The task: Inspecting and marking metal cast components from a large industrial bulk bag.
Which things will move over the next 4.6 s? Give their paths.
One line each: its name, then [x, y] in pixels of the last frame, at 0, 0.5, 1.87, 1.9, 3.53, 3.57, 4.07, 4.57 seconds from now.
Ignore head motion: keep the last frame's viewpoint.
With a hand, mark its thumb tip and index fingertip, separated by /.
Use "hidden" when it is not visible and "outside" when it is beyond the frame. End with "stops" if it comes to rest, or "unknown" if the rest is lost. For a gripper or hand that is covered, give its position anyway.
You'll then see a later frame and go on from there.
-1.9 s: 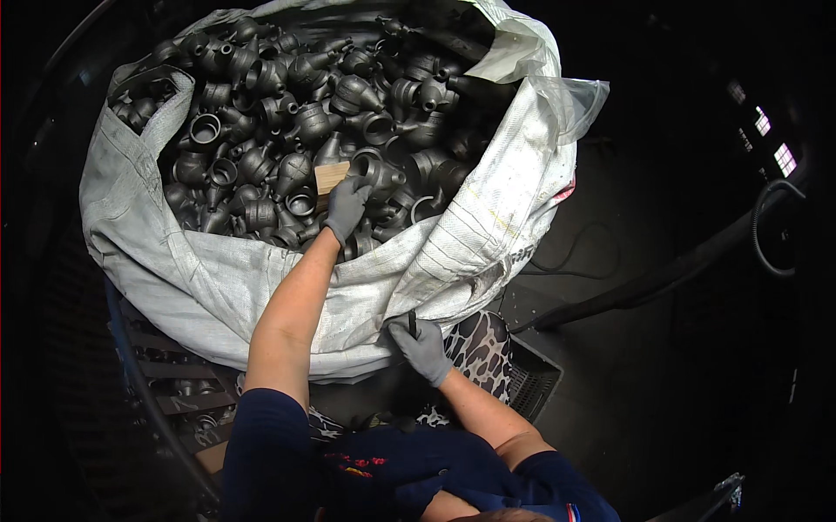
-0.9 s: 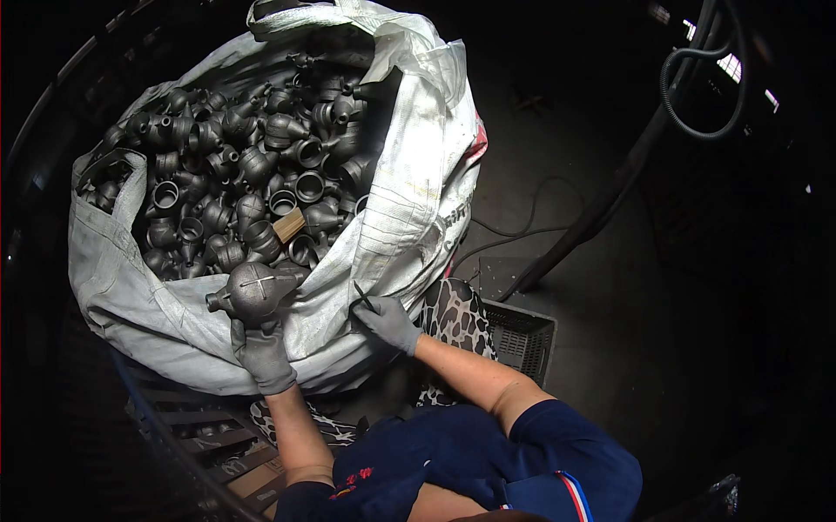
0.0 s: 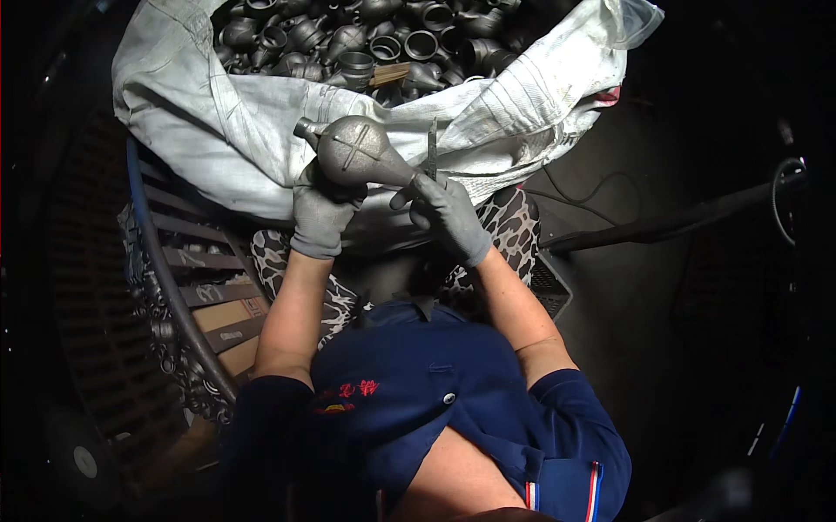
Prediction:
gray cast metal valve body: [355, 150] [365, 169] [351, 177] [350, 179] [359, 182] [359, 181] [346, 174] [182, 155]
thin dark metal blade tool: [432, 150] [444, 164] [432, 170] [432, 173] [429, 177] [429, 177] [410, 185] [429, 172]
left hand: [309, 162]/[329, 147] [322, 186]/[329, 167] [308, 185]/[306, 151] [307, 187]/[306, 153] [312, 165]/[321, 165] [312, 164]/[321, 165] [307, 143]/[311, 153] [134, 147]/[140, 146]
right hand: [423, 169]/[405, 194] [415, 186]/[407, 192] [402, 204]/[399, 177] [402, 205]/[399, 178] [423, 183]/[401, 218] [423, 184]/[400, 217] [410, 187]/[387, 230] [407, 191]/[392, 205]

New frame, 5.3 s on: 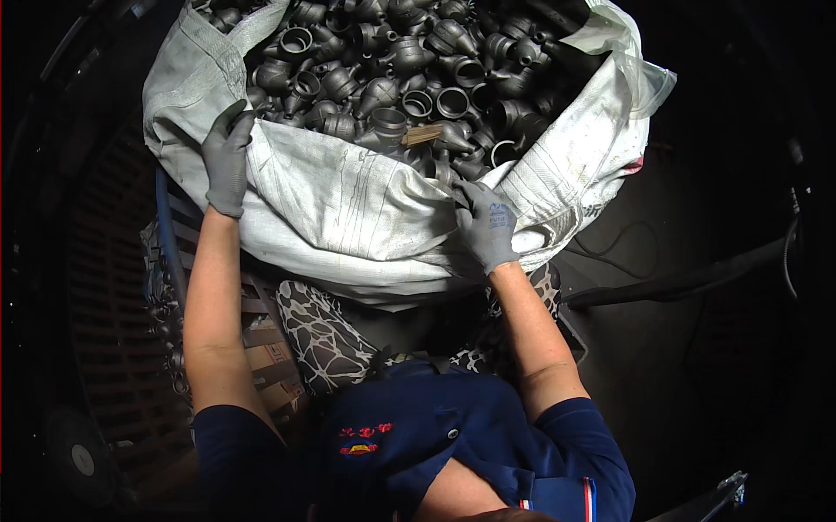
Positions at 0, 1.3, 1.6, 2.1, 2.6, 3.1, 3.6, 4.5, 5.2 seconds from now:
gray cast metal valve body: [384, 130] [348, 164] [360, 222] [393, 233] [390, 240] [391, 245] [390, 248] [382, 257] [387, 263]
thin dark metal blade tool: [457, 189] [455, 205] [452, 238] [441, 263] [474, 234] [472, 241] [469, 240] [469, 246] [460, 253]
left hand: [249, 117]/[247, 103] [308, 164]/[326, 148] [328, 226]/[345, 211] [361, 244]/[375, 225] [324, 238]/[328, 216] [340, 248]/[346, 230] [337, 248]/[346, 232] [333, 244]/[345, 234] [335, 238]/[351, 235]
right hand: [458, 206]/[458, 180] [450, 210]/[451, 190] [443, 242]/[443, 221] [424, 264]/[433, 233] [443, 250]/[438, 256] [449, 251]/[440, 268] [442, 256]/[435, 269] [436, 266]/[427, 269] [446, 262]/[427, 292]

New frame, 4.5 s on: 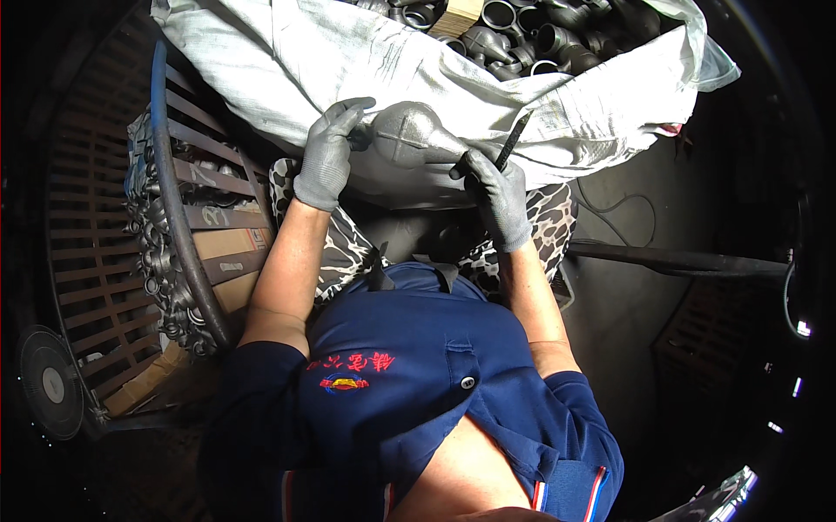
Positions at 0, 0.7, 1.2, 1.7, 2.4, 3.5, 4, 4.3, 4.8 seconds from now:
gray cast metal valve body: [408, 134] [411, 142] [410, 126] [111, 144] hidden hidden hidden hidden hidden
cardboard tag with handwriting: [457, 17] [457, 17] [457, 17] [457, 17] [457, 17] [463, 11] [505, 18] [505, 22] [462, 34]
thin dark metal blade tool: [512, 141] [498, 148] [489, 140] [481, 132] [458, 158] [459, 165] [459, 162] [454, 165] [470, 137]
left hand: [357, 108]/[372, 101] [363, 100]/[380, 102] [379, 68]/[379, 68] [85, 149]/[88, 143] [499, 31]/[499, 23] [463, 13]/[456, 1] [485, 35]/[498, 31] [483, 37]/[496, 36] [456, 84]/[481, 64]
right hand: [472, 152]/[459, 155] [483, 152]/[450, 182] [470, 151]/[440, 168] [472, 133]/[470, 110] [461, 150]/[462, 118] [461, 156]/[462, 123] [461, 153]/[462, 120] [457, 159]/[458, 125] [470, 135]/[467, 116]

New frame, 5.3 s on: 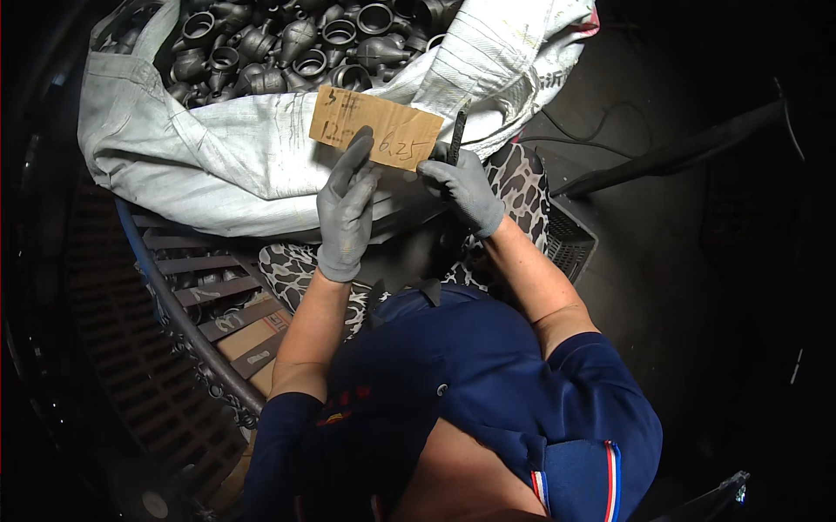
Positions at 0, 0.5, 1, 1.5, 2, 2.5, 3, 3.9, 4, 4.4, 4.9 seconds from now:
gray cast metal valve body: hidden hidden hidden hidden hidden [438, 6] [335, 83] [366, 171] [367, 179] [367, 173] [365, 179]
cardboard tag with handwriting: [375, 128] [585, 131] [570, 133] [551, 137] [530, 141] [530, 141] hidden hidden hidden hidden hidden
thin dark metal blade tool: [457, 134] [619, 166] [590, 98] [446, 136] [444, 142] [438, 139] [444, 128] [463, 140] [456, 149] [457, 139] [453, 148]
left hand: [371, 175]/[369, 140] [376, 173]/[385, 159] [429, 108]/[422, 78] [435, 24]/[429, 5] [493, 10]/outside [473, 23]/[463, 11] [283, 104]/[289, 88] [320, 198]/[312, 166] [322, 205]/[313, 171] [320, 209]/[308, 169] [321, 203]/[315, 173]
right hand: [425, 163]/[415, 161] [591, 167]/[587, 165] [570, 125]/[566, 109] [451, 137]/[440, 119] [446, 134]/[438, 120] [445, 140]/[436, 117] [446, 126]/[439, 107] [425, 174]/[416, 155] [424, 180]/[416, 158] [423, 181]/[413, 158] [417, 174]/[408, 163]

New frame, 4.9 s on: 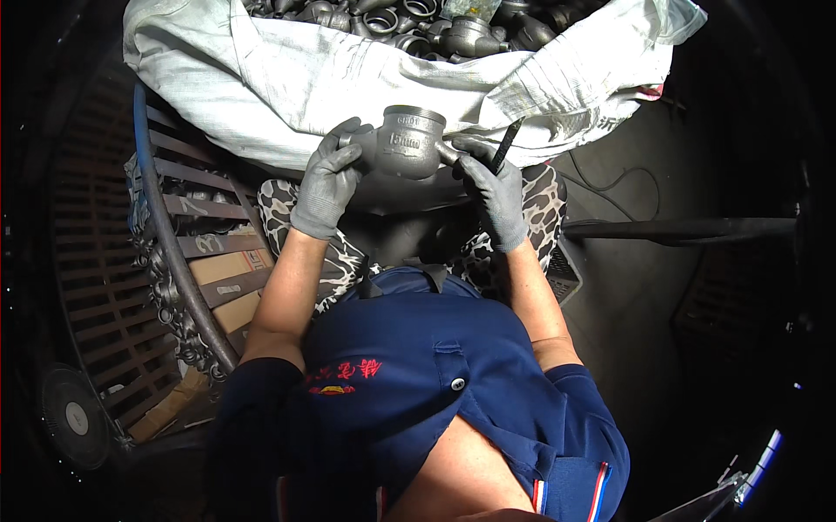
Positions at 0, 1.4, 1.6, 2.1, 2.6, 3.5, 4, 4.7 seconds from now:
gray cast metal valve body: [409, 144] [423, 160] [427, 164] [402, 161] [286, 101] hidden hidden hidden
flat shiny rectangular packet: [470, 8] [470, 8] [470, 8] [470, 8] [470, 8] [470, 8] outside outside
thin dark metal blade tool: [504, 146] [492, 149] [479, 153] [466, 157] [452, 163] [501, 136] [480, 151] [492, 167]
left hand: [356, 151]/[359, 120] [361, 128]/[371, 120] [364, 123]/[377, 113] [359, 112]/[376, 95] [221, 78]/[242, 63] outside [441, 4]/outside [448, 1]/outside
right hand: [463, 156]/[456, 144] [479, 155]/[447, 176] [474, 166]/[444, 197] [446, 183]/[427, 214] [427, 179]/[408, 204] [481, 116]/[472, 108] [468, 124]/[469, 108] [469, 129]/[469, 109]

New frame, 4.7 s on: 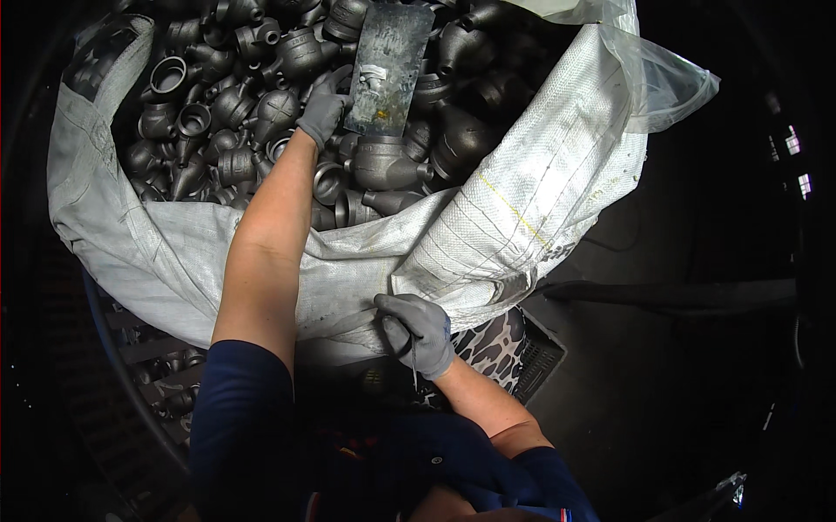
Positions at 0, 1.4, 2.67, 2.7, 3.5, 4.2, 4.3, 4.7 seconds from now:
gray cast metal valve body: [384, 164] [384, 164] [401, 154] [404, 155] [276, 350] [326, 357] [330, 358] [331, 372]
flat shiny rectangular packet: [388, 69] outside outside outside hidden hidden hidden hidden
thin dark metal blade tool: [414, 364] [402, 358] [403, 345] [404, 344] [401, 321] [404, 345] [402, 349] [428, 358]
left hand: [352, 100]/[355, 68] outside [419, 178]/[428, 148] [418, 180]/[426, 150] [298, 361]/[269, 330] [302, 365]/[292, 330] [310, 370]/[297, 334] [276, 348]/[279, 315]
right hand: [385, 318]/[379, 297] [378, 317]/[372, 303] [383, 304]/[378, 290] [383, 305]/[378, 291] [381, 340]/[353, 325] [375, 365]/[364, 358] [371, 373]/[366, 351] [399, 380]/[379, 370]

